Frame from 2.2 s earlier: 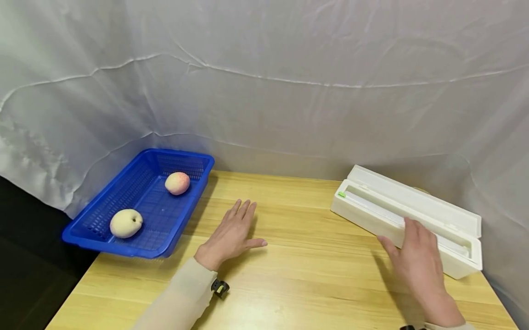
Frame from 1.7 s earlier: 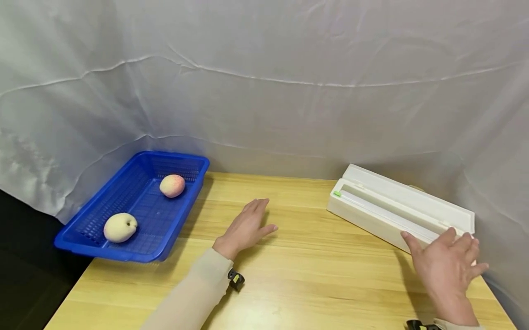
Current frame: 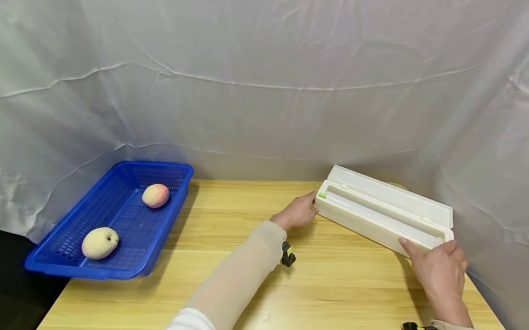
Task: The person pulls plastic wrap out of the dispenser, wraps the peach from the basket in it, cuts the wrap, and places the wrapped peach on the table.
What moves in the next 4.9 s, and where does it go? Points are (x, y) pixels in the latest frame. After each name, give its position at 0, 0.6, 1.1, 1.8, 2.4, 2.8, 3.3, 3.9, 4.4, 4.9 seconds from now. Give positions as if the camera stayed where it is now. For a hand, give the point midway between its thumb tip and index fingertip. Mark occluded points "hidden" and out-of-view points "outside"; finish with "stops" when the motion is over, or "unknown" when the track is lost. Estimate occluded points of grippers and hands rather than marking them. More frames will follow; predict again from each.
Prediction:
white plastic wrap dispenser: (385, 214) (374, 213) (361, 210) (318, 206) (297, 200) (295, 198) stops
left hand: (320, 198) (313, 202) (301, 200) (265, 208) (245, 204) (243, 201) (242, 197) (243, 193) (249, 192) (250, 193)
right hand: (430, 241) (419, 240) (408, 232) (368, 216) (346, 207) (343, 205) (341, 201) (341, 201) (342, 197) (337, 200)

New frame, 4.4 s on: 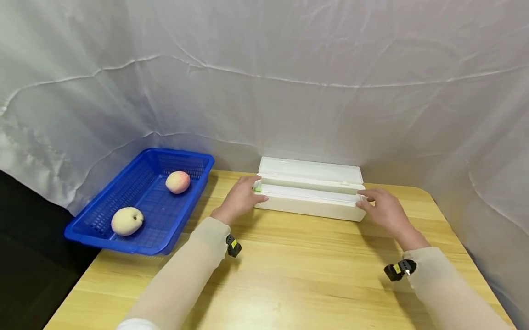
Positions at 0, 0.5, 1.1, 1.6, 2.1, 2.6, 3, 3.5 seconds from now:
left hand: (265, 186) (266, 187) (270, 188) (271, 191) (270, 187) (270, 172) (269, 164) (269, 156)
right hand: (358, 197) (353, 199) (360, 188) (363, 181) (363, 181) (364, 178) (369, 173) (375, 165)

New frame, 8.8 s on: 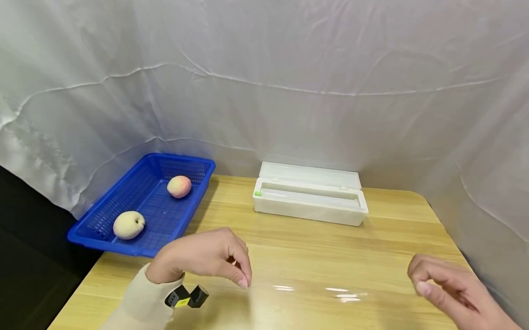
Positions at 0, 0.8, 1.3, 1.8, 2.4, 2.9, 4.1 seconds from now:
clear plastic wrap sheet: (318, 251) (310, 263) stops
left hand: (249, 286) (245, 318) (240, 327) (240, 321) (268, 261) (269, 263) (272, 249)
right hand: (419, 288) outside outside outside (352, 271) (353, 267) (343, 248)

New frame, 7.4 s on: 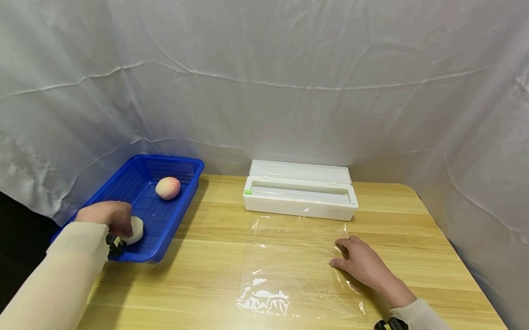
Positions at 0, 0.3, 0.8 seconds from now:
pale yellow and pink peach: (130, 229) (130, 227) (143, 199)
left hand: (124, 230) (130, 229) (146, 197)

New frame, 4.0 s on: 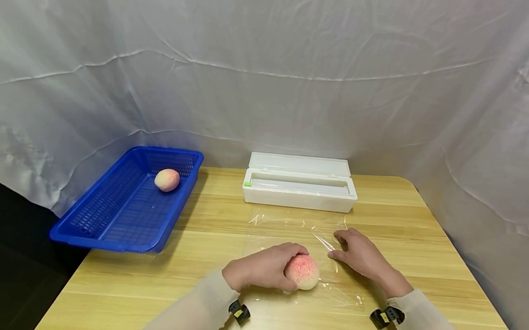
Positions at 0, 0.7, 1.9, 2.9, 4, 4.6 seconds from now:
clear plastic wrap sheet: (299, 251) (299, 251) (300, 250) (299, 242) (299, 236) (299, 232)
pale yellow and pink peach: (303, 272) (304, 277) (305, 274) (301, 261) (299, 254) (300, 253)
left hand: (304, 271) (306, 278) (287, 287) (287, 263) unknown
right hand: (333, 244) (334, 241) (309, 270) (303, 259) (299, 245) (301, 241)

